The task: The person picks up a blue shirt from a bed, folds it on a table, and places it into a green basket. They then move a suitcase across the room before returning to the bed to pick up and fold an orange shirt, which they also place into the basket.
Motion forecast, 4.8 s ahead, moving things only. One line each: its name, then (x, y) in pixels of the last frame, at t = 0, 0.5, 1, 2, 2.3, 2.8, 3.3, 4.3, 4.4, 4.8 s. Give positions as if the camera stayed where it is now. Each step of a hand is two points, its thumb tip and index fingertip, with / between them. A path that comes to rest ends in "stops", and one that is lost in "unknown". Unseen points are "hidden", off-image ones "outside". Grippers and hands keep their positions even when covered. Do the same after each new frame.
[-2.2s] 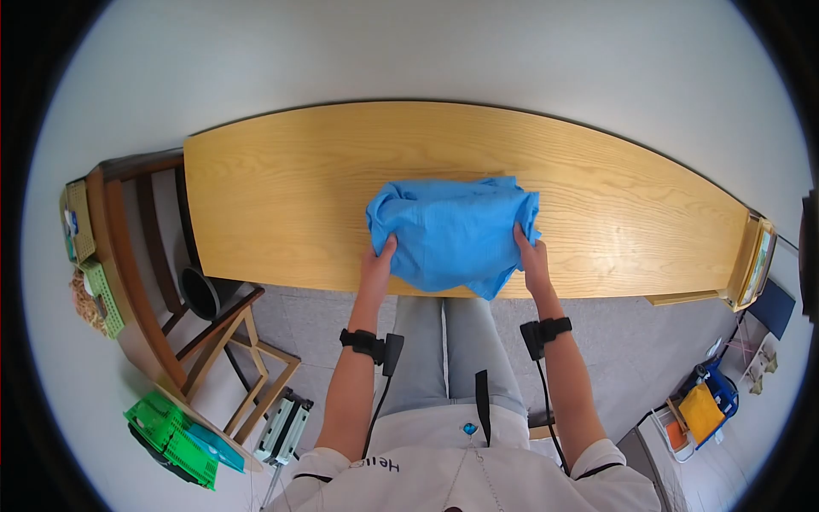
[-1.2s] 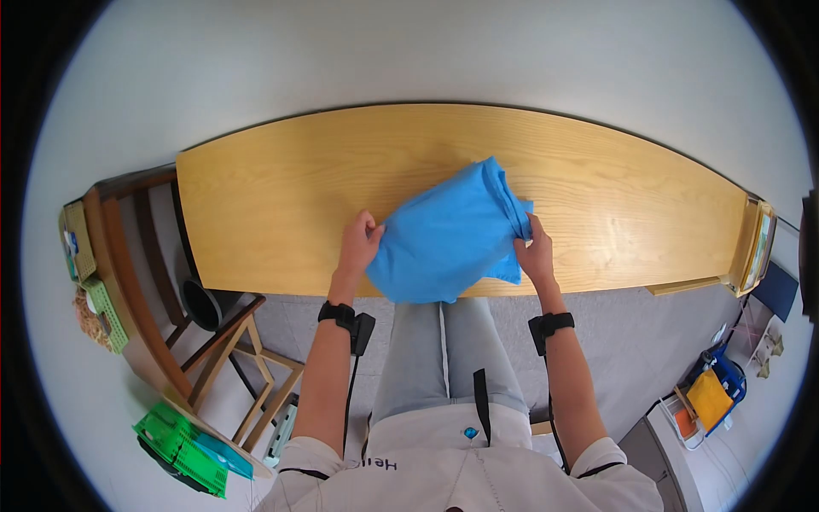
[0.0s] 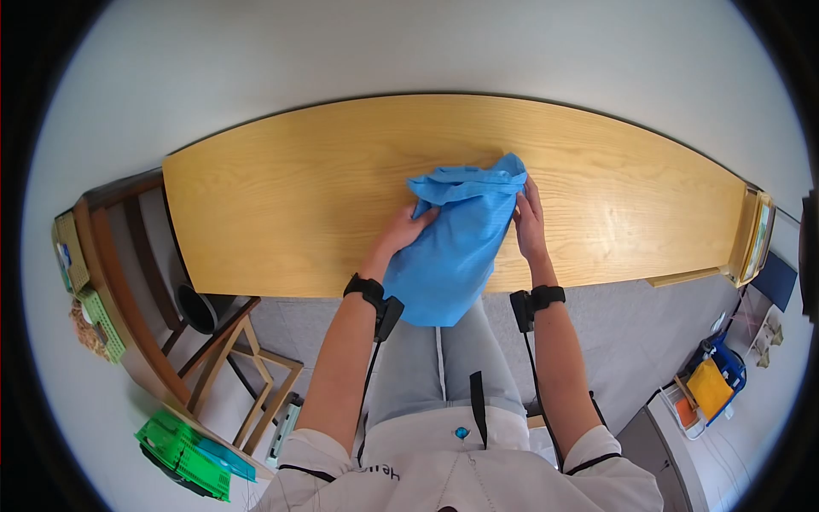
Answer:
folded blue shirt: (454, 243) (450, 236) (455, 239) (332, 353) (247, 450) (231, 484) (178, 488) (175, 452) stops
left hand: (437, 211)/(436, 208) (422, 177)/(416, 176) (395, 165)/(409, 183) (257, 422)/(266, 356) (230, 478)/(227, 452) outside/(228, 501) (191, 511)/(185, 504) (176, 473)/(178, 472) (171, 479)/(171, 480) unknown
right hand: (516, 194)/(520, 176) (503, 180)/(495, 164) (502, 165)/(496, 163) (291, 301)/(278, 295) (184, 488)/(194, 471) (225, 507)/(218, 488) (151, 492)/(153, 491) (166, 469)/(150, 458) (166, 472)/(150, 460) (171, 466)/(154, 453)

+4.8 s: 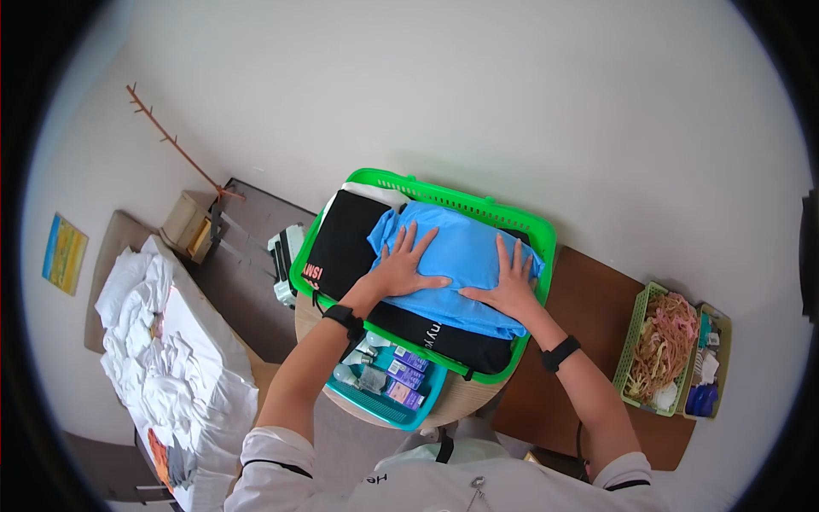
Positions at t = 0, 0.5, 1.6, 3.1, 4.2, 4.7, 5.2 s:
folded blue shirt: (456, 266) (432, 267) (295, 292) (295, 292) (295, 292) hidden hidden
mint green suitcase: (285, 262) (285, 262) (285, 262) (291, 303) (284, 376) (283, 419) (277, 461)
right hand: (463, 296)/(501, 239) (485, 294)/(504, 255) (240, 355)/(255, 347) (196, 284)/(204, 287) (197, 412)/(205, 411) (225, 481)/(223, 477) outside

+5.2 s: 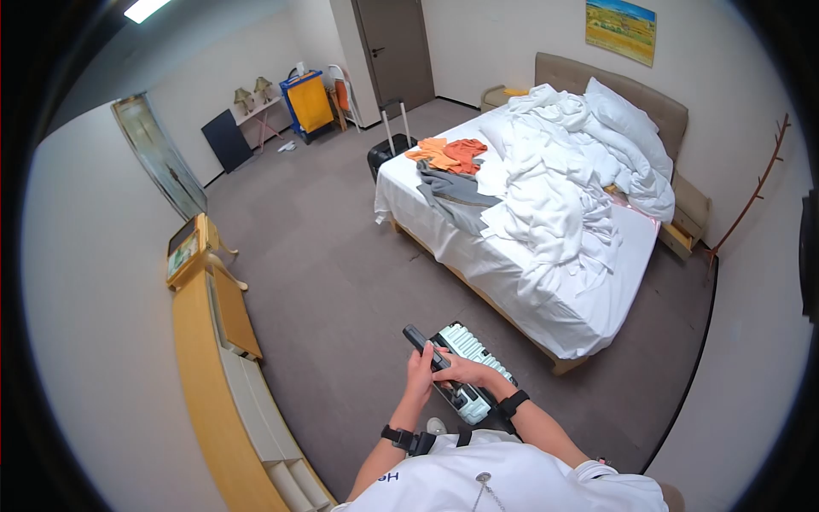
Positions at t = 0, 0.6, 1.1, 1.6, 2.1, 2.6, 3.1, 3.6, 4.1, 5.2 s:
mint green suitcase: (471, 371) (378, 310) (348, 260) (315, 219) (301, 192) (302, 171) (311, 159) (331, 163) (327, 161) (322, 155)
left hand: (426, 344)/(435, 348) (339, 274)/(349, 281) (311, 237)/(320, 243) (292, 201)/(300, 206) (286, 173)/(291, 178) (280, 159)/(287, 163) (286, 142)/(289, 147) (295, 138)/(291, 144) (298, 144)/(291, 147) (299, 133)/(293, 139)
right hand: (432, 378)/(430, 369) (343, 303)/(338, 292) (317, 258)/(313, 250) (292, 214)/(291, 209) (281, 185)/(283, 182) (282, 161)/(289, 159) (289, 143)/(294, 146) (297, 142)/(300, 144) (301, 140)/(300, 145) (316, 147)/(316, 149)

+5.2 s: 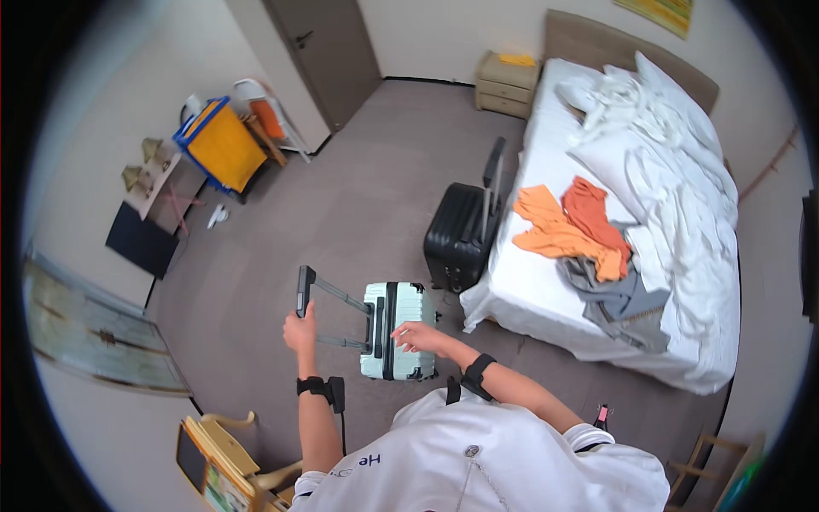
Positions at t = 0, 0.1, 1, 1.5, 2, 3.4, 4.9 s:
mint green suitcase: (398, 330) (389, 325) (338, 314) (323, 326) (330, 317) (221, 365) (154, 377)
left hand: (312, 302)/(300, 317) (310, 303)/(300, 318) (292, 285)/(305, 293) (294, 286)/(302, 287) (291, 287)/(301, 290) (197, 332)/(203, 336) (138, 361)/(140, 366)
right hand: (399, 339)/(393, 338) (397, 335)/(390, 336) (325, 291)/(325, 295) (282, 278)/(285, 284) (284, 282)/(288, 287) (192, 333)/(193, 330) (141, 368)/(141, 364)

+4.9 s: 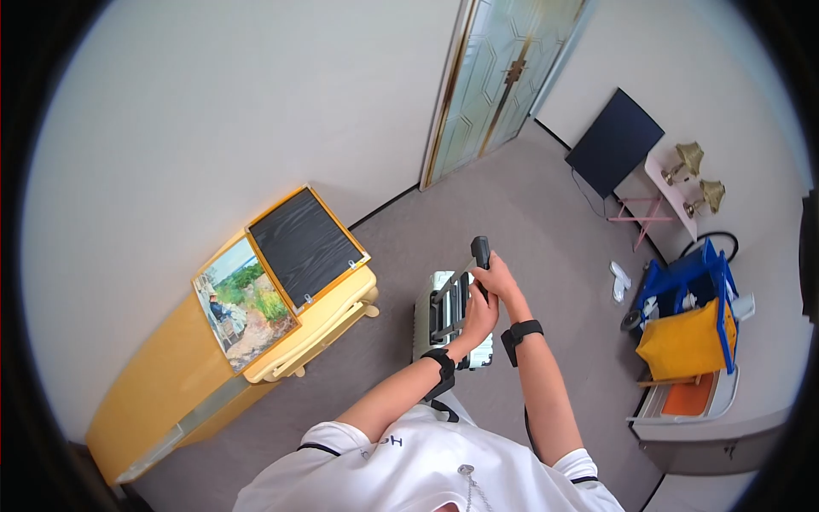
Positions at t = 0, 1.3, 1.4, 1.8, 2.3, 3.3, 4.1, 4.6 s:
mint green suitcase: (450, 320) (408, 160) (404, 155) (397, 138) (398, 134) (407, 139) (406, 135) (399, 149)
left hand: (492, 288)/(481, 280) (436, 132)/(420, 135) (430, 126)/(416, 129) (411, 110)/(397, 114) (402, 107)/(387, 110) (397, 112)/(387, 116) (389, 109)/(387, 113) (412, 169)/(410, 172)
right hand: (475, 270)/(484, 264) (413, 131)/(410, 126) (408, 128)/(406, 125) (385, 108)/(390, 109) (377, 103)/(385, 106) (383, 103)/(384, 114) (378, 102)/(383, 113) (393, 107)/(389, 116)

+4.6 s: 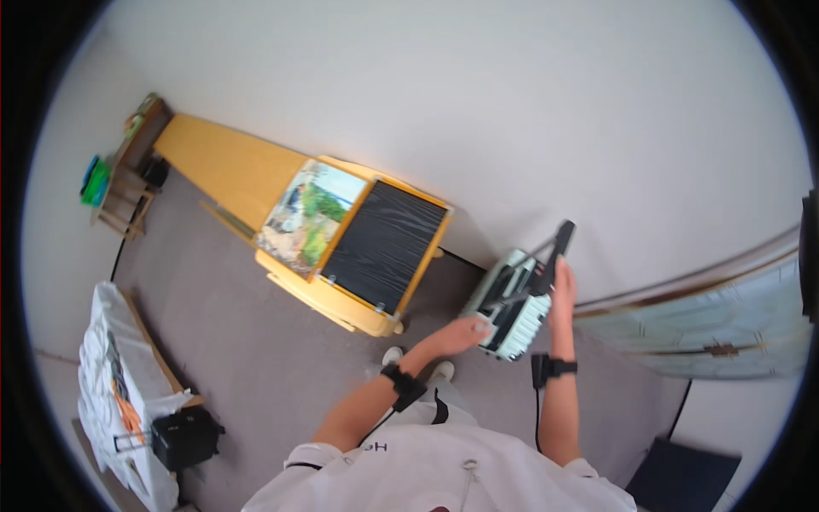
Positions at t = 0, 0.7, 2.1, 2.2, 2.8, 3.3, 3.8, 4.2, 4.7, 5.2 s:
mint green suitcase: (509, 305) hidden hidden hidden hidden hidden hidden hidden (220, 461) (220, 461)
black suitcase: (187, 436) (187, 436) (187, 436) (187, 436) (190, 446) (192, 449) (203, 450) (214, 451) (230, 445) (237, 445)
left hand: (485, 336)/(488, 331) (282, 414)/(283, 413) (127, 435)/(131, 435) (122, 441)/(127, 441) (121, 447)/(122, 442) (124, 450)/(125, 446) (133, 452)/(138, 451) (141, 455)/(149, 457) (153, 472)/(155, 469) (156, 473)/(163, 474)
right hand: (562, 264)/(552, 263) (304, 366)/(309, 365) (129, 398)/(134, 394) (122, 410)/(124, 405) (121, 447)/(126, 445) (124, 457)/(132, 458) (131, 457)/(136, 454) (139, 464)/(144, 459) (160, 485)/(164, 473) (166, 488)/(165, 475)

